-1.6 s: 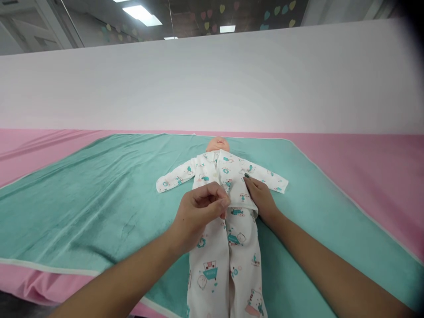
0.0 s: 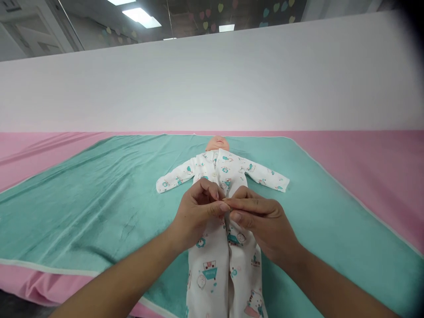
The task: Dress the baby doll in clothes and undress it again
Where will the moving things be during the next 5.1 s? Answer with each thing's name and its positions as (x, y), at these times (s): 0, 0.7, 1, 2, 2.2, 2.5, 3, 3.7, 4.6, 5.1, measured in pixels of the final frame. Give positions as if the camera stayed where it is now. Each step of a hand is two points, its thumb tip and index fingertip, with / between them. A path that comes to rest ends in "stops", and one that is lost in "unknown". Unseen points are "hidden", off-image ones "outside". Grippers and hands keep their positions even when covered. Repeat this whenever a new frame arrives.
left hand: (230, 205)/(214, 200) (217, 190)/(208, 194) (213, 186)/(209, 193) (208, 182)/(209, 196) (208, 182)/(209, 196) (210, 184)/(212, 197) (234, 218)/(239, 201) (226, 208)/(233, 198) stops
right hand: (231, 214)/(227, 200) (239, 194)/(237, 206) (240, 191)/(232, 202) (227, 222)/(228, 230) (221, 244)/(225, 250) (227, 220)/(231, 235) (239, 193)/(243, 216) (239, 195)/(244, 227) stops

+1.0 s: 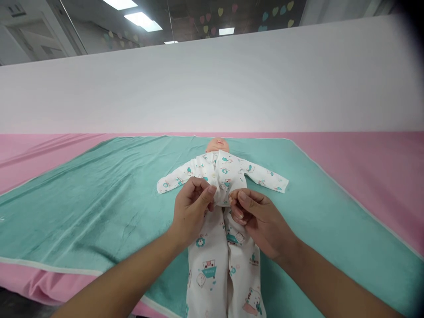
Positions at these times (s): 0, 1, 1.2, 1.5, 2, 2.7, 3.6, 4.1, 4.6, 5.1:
left hand: (212, 187)/(209, 194) (208, 183)/(209, 197) (208, 182)/(209, 197) (209, 185)/(212, 197) (233, 217)/(238, 201) (226, 208)/(232, 198) (225, 206)/(233, 198) (225, 207)/(234, 198) (227, 206)/(233, 198) (226, 202)/(229, 200)
right hand: (239, 192)/(231, 203) (226, 221)/(227, 230) (220, 243)/(224, 248) (226, 220)/(230, 234) (238, 193)/(242, 216) (238, 196)/(243, 226) (237, 198)/(243, 226) (237, 196)/(244, 225) (236, 194)/(245, 222) (234, 194)/(243, 222)

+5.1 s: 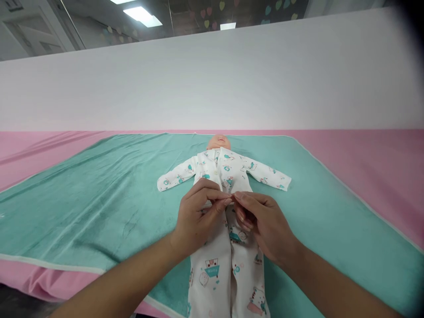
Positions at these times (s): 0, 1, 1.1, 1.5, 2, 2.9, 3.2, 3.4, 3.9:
left hand: (228, 200)/(231, 198) (233, 199)/(227, 204) (235, 203)/(228, 204) (234, 201)/(230, 203) (234, 201)/(230, 203) (226, 190)/(226, 198) (224, 187)/(229, 199) (224, 187)/(232, 195) (220, 189)/(237, 191)
right hand: (237, 192)/(246, 220) (231, 199)/(230, 207) (232, 198)/(230, 207) (234, 199)/(233, 207) (235, 198)/(236, 208) (231, 200)/(228, 208) (234, 198)/(230, 209) (235, 197)/(230, 208) (235, 197)/(229, 203)

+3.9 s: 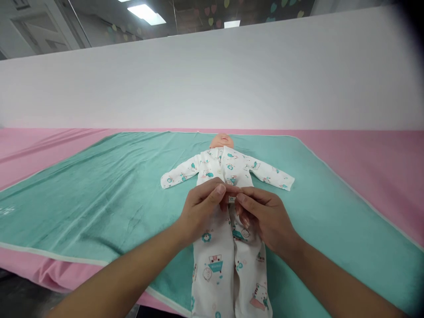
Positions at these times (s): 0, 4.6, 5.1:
right hand: (239, 195)/(233, 201) (245, 286)/(221, 275) (244, 285)/(220, 274)

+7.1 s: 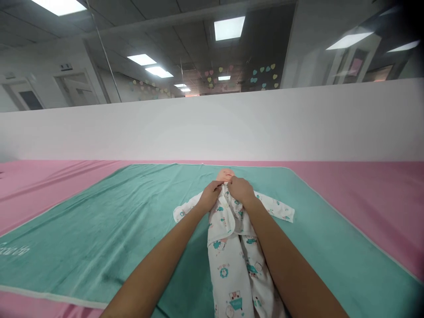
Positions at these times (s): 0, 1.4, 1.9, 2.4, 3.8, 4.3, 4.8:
left hand: (220, 188)/(225, 182) (229, 183)/(232, 183) (229, 183)/(229, 181) (227, 185)/(230, 182) (228, 199)/(230, 198) stops
right hand: (229, 183)/(231, 186) (234, 185)/(232, 183) (234, 186)/(237, 186) (232, 186)/(236, 189) (235, 196)/(234, 199) (236, 197)/(233, 198) (234, 199)/(230, 199)

